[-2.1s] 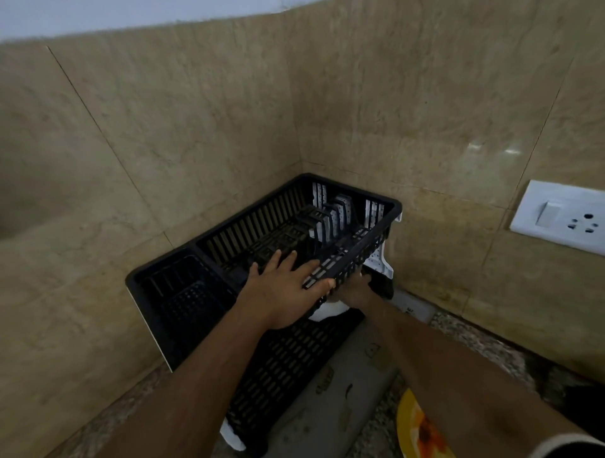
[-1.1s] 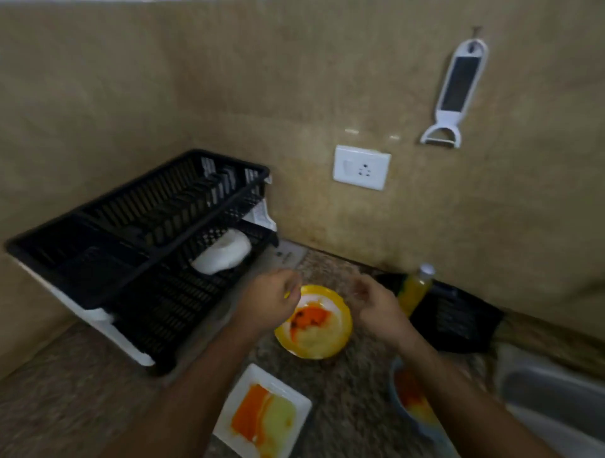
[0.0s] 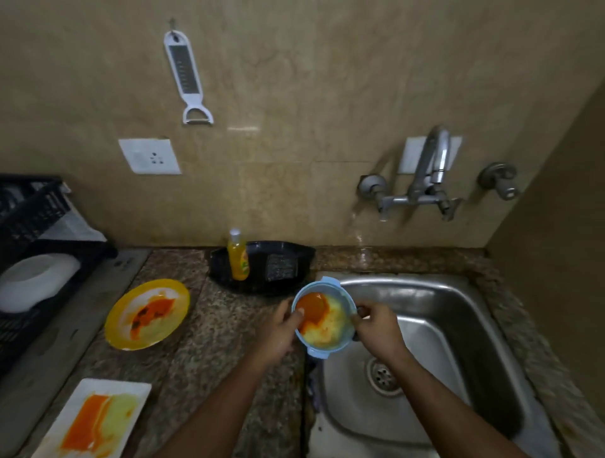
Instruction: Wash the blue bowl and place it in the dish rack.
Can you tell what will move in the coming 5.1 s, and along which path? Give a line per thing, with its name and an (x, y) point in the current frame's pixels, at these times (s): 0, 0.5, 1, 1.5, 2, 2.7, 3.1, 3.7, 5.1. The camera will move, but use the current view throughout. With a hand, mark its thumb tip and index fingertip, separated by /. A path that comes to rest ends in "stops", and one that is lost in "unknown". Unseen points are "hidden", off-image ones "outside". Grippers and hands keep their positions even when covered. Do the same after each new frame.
light blue plastic bowl: (324, 317) (407, 276) (408, 270) (410, 271) (420, 279) (400, 280) (401, 275) (392, 294) (396, 282)
left hand: (303, 307)/(305, 300) (371, 261)/(378, 262) (375, 257)/(382, 262) (380, 258)/(388, 264) (393, 267)/(399, 266) (387, 259)/(381, 255) (400, 281)/(374, 265) (399, 278)/(389, 285) (401, 280)/(387, 273)
right hand: (354, 318)/(344, 314) (444, 206)/(451, 210) (458, 197)/(445, 212) (429, 259)/(426, 248) (390, 295)/(391, 280) (393, 322)/(379, 297) (384, 299)/(378, 289) (393, 337)/(379, 314) (384, 306)/(377, 290)

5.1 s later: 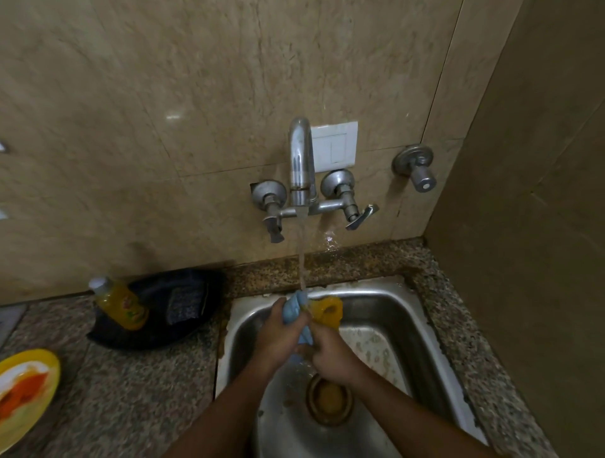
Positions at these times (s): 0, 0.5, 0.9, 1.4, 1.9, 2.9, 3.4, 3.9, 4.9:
light blue plastic bowl: (298, 319) (318, 319) (317, 311) (318, 312) (321, 307) (322, 304) (322, 312) (303, 319) (302, 329)
left hand: (311, 309)/(299, 298) (298, 314)/(303, 291) (294, 315)/(302, 295) (295, 312)/(304, 295) (297, 312)/(304, 292) (300, 305)/(308, 283) (299, 308)/(308, 286) (298, 297)/(296, 291) (300, 308)/(304, 301)
right hand: (294, 344)/(288, 323) (304, 311)/(300, 302) (301, 332)/(291, 305) (299, 335)/(291, 311) (303, 327)/(294, 304) (305, 359)/(290, 304) (311, 361)/(304, 327) (306, 357)/(301, 341) (299, 370)/(284, 348)

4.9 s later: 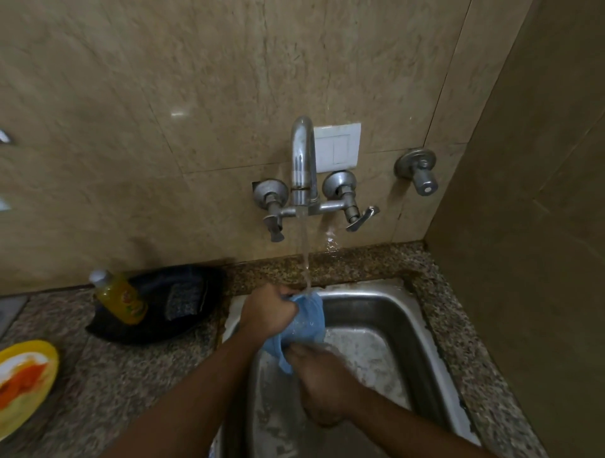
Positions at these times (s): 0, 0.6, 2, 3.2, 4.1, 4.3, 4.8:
light blue plastic bowl: (299, 329) (304, 309) (305, 323) (322, 334) (306, 328) (329, 329) (324, 321)
left hand: (297, 308)/(302, 301) (303, 311)/(300, 286) (291, 313)/(290, 293) (282, 350)/(291, 306) (286, 298)/(298, 309) (305, 299)/(314, 311) (295, 297)/(307, 302)
right hand: (295, 370)/(280, 347) (280, 335)/(275, 329) (281, 364)/(278, 344) (342, 360)/(339, 318) (326, 324)/(329, 307) (307, 328)/(308, 327) (299, 335)/(298, 294)

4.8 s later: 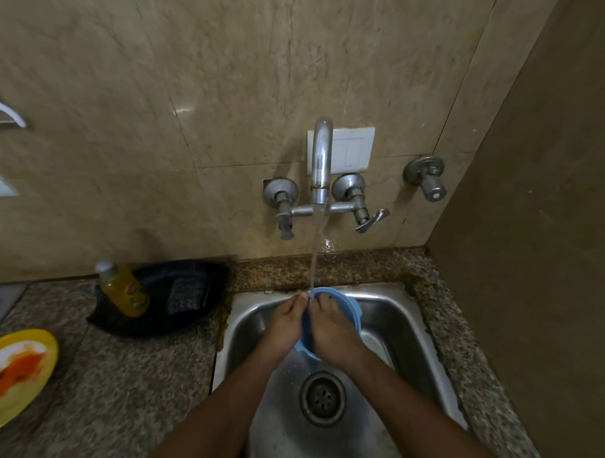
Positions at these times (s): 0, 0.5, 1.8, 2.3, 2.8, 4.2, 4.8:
light blue plastic bowl: (329, 321) (329, 313) (310, 329) (304, 337) (310, 329) (314, 314) (313, 314)
left hand: (301, 295)/(313, 301) (302, 287)/(314, 291) (302, 292)/(305, 301) (295, 321)/(305, 318) (303, 334)/(310, 295) (299, 279)/(311, 289) (304, 284)/(319, 286)
right hand: (304, 334)/(303, 293) (309, 323)/(308, 286) (318, 356)/(308, 334) (317, 380)/(309, 349) (319, 339)/(320, 310) (311, 281)/(306, 291) (310, 274)/(310, 279)

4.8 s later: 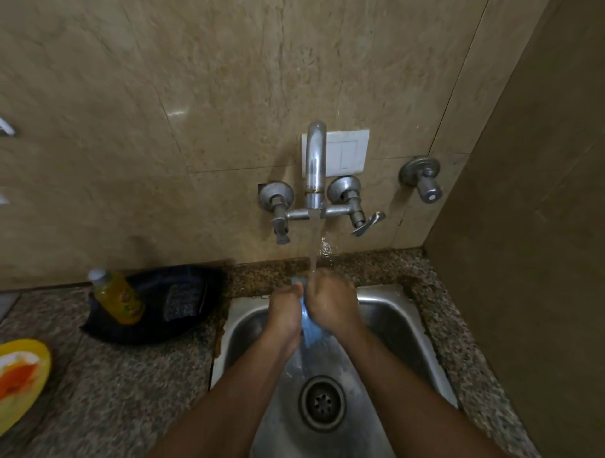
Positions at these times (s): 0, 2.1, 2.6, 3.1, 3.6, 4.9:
light blue plastic bowl: (310, 319) hidden (295, 318) (309, 324) (324, 303) (295, 297)

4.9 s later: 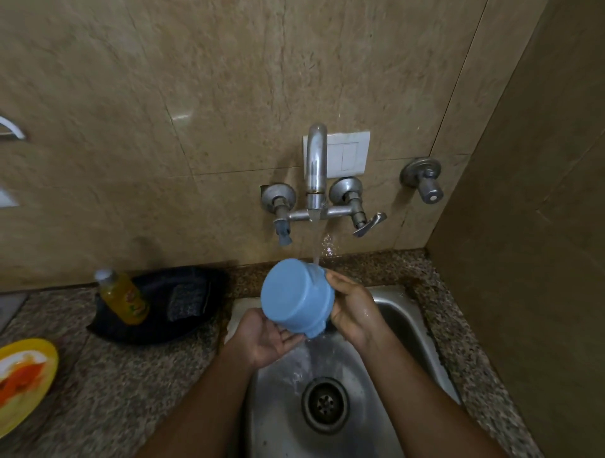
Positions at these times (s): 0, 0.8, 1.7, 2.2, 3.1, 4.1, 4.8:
light blue plastic bowl: (298, 297) (323, 298) (316, 312) (326, 319) (319, 318) (291, 340) (305, 340)
left hand: (276, 304)/(292, 304) (294, 295)/(307, 298) (286, 309)/(298, 308) (302, 308)/(309, 294) (297, 315)/(303, 295) (262, 349)/(262, 323) (272, 357)/(269, 302)
right hand: (324, 277)/(312, 272) (344, 301)/(334, 297) (341, 302)/(327, 297) (344, 289)/(330, 295) (336, 311)/(327, 286) (312, 368)/(310, 305) (342, 357)/(332, 309)

